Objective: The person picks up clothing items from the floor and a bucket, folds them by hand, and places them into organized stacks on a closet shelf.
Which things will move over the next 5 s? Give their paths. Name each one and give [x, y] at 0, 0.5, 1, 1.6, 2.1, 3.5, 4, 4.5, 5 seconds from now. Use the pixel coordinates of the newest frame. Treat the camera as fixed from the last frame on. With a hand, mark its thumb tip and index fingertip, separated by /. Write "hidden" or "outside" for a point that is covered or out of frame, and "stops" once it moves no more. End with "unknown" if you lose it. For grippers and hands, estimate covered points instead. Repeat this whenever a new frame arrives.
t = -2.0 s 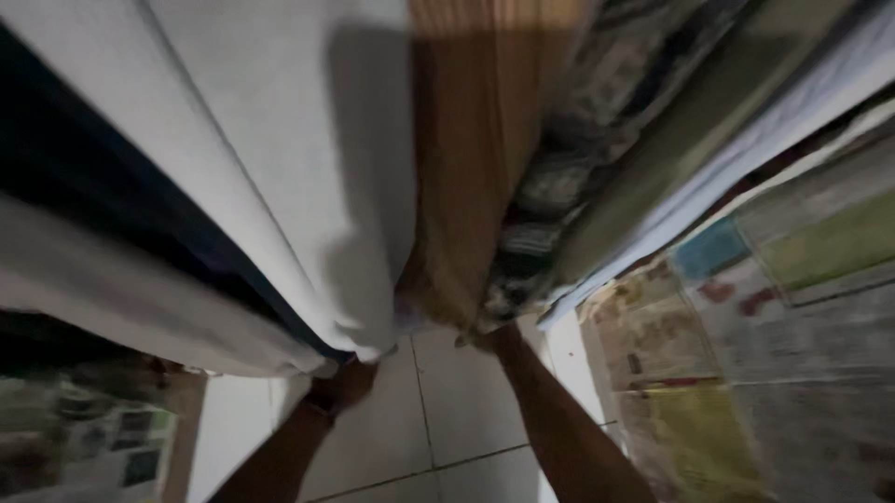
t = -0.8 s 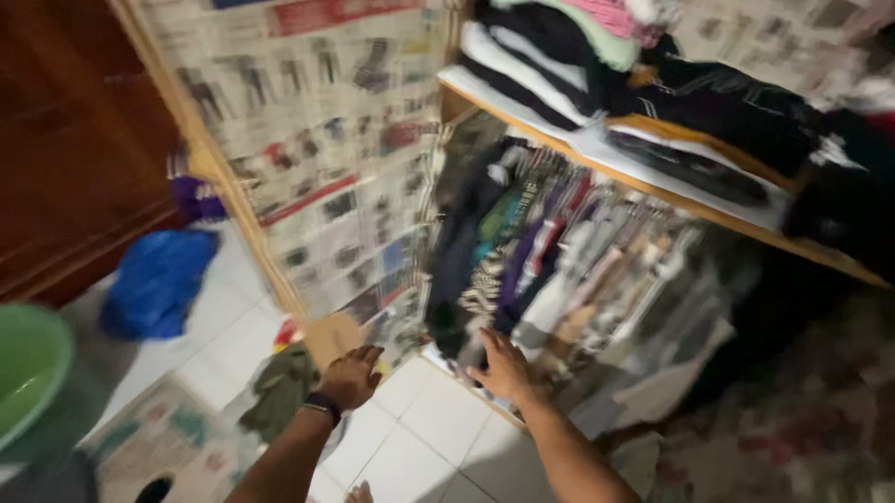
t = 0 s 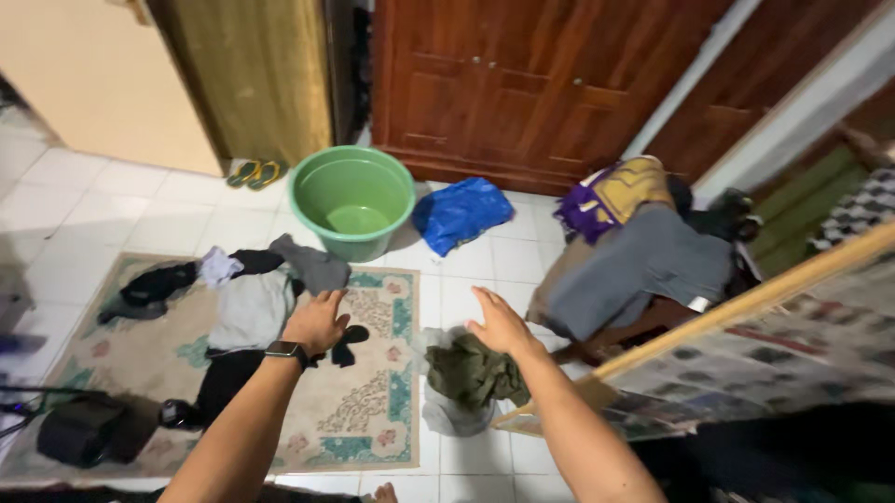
dark gray garment: [313, 265] [313, 265] [313, 265] [313, 265] [313, 265] [280, 207] [302, 95] [310, 94] [274, 75]
left hand: [346, 318]/[343, 293] [277, 308]/[270, 288] [246, 248]/[236, 232] [252, 221]/[251, 210] [302, 286]/[303, 280] [254, 187]/[267, 198] [269, 84]/[272, 47] [281, 32]/[280, 27] [257, 17]/[258, 9]
right hand: [468, 325]/[475, 288] [395, 279]/[398, 247] [331, 233]/[330, 210] [304, 217]/[310, 201] [314, 279]/[322, 270] [295, 196]/[303, 191] [303, 72]/[315, 64] [327, 46]/[346, 41] [289, 30]/[289, 25]

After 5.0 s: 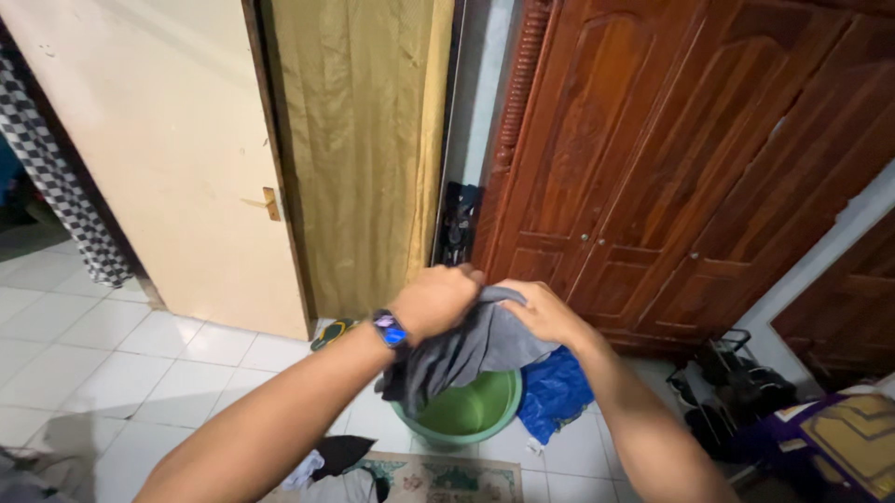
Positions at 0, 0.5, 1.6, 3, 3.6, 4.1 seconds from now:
dark gray garment: [464, 347] [460, 364] [457, 370] [668, 441] outside hidden
left hand: [469, 301]/[468, 289] [461, 355]/[462, 340] [449, 357]/[450, 358] [614, 364]/[639, 395] outside unknown
right hand: [498, 306]/[492, 295] [464, 278]/[467, 278] [475, 409]/[458, 334] [773, 462]/[763, 467] outside unknown

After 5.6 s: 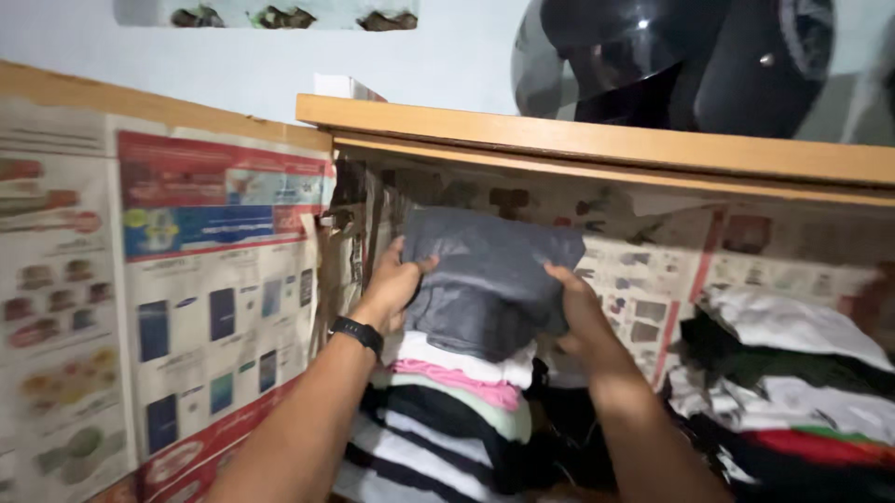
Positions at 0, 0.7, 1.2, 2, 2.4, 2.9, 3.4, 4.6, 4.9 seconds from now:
dark gray garment: [487, 279] [477, 303] [453, 321] [465, 339] [467, 316] [468, 317] [464, 314] [457, 308] [457, 308]
left hand: [434, 261]/[426, 238] [447, 264]/[440, 254] [442, 308]/[432, 286] [450, 312]/[432, 310] [486, 304]/[499, 295] [485, 327]/[488, 317] [451, 316]/[451, 303] [690, 408]/[682, 397] [710, 398]/[698, 387]
right hand: [547, 263]/[528, 265] [508, 253]/[517, 265] [444, 309]/[468, 291] [458, 320]/[477, 297] [489, 431]/[497, 331] [524, 431]/[502, 336] [457, 312]/[462, 305] [860, 442]/outside [870, 409]/outside

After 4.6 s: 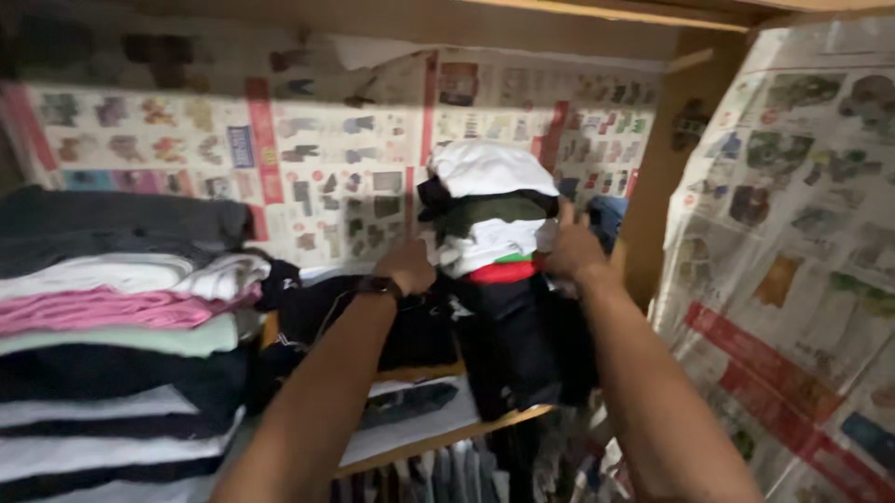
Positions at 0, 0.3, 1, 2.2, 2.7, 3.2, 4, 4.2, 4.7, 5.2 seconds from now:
left hand: [427, 266]/[422, 258] [445, 251]/[437, 244] [476, 150]/[478, 124] [370, 288]/[363, 278] [366, 367]/[345, 321] [334, 454]/[304, 384] outside outside outside outside
right hand: [539, 257]/[566, 196] [547, 228]/[562, 200] [518, 131]/[525, 117] [412, 251]/[409, 226] [396, 342]/[391, 312] [403, 416]/[426, 355] [438, 490]/[433, 431] [510, 401]/[508, 351] [542, 351]/[531, 330] outside

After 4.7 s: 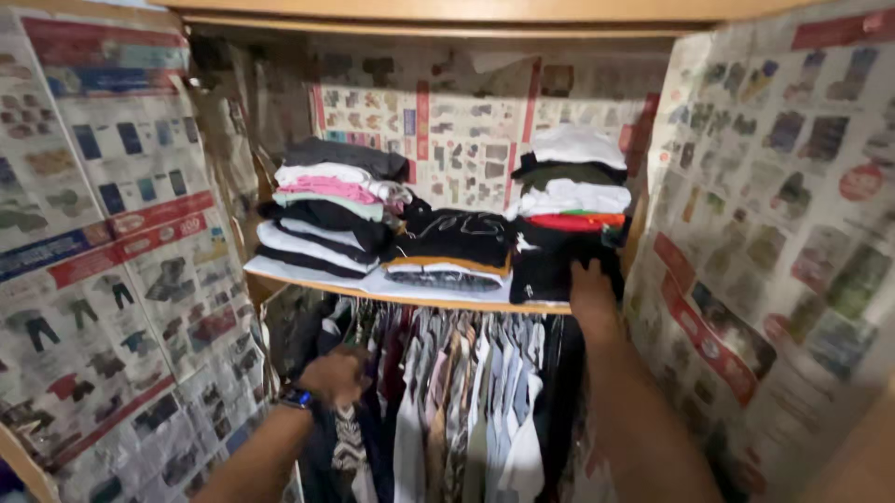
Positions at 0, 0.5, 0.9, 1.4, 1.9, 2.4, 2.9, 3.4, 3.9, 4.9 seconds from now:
left hand: [368, 384]/[362, 370] [304, 394]/[302, 372] outside outside unknown
right hand: [579, 281]/[575, 265] [389, 336]/[388, 313] outside/[115, 486] outside outside unknown

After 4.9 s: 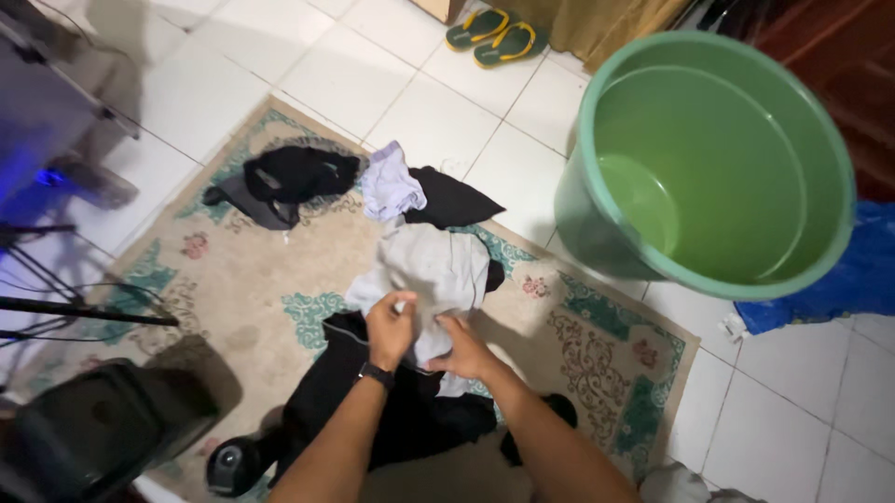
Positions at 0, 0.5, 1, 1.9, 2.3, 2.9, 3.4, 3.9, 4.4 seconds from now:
light gray printed hoodie: [425, 286] [529, 137] hidden hidden hidden hidden hidden hidden hidden
left hand: [410, 299]/[410, 295] outside unknown
right hand: [433, 359]/[441, 317] [667, 9]/[610, 26] unknown

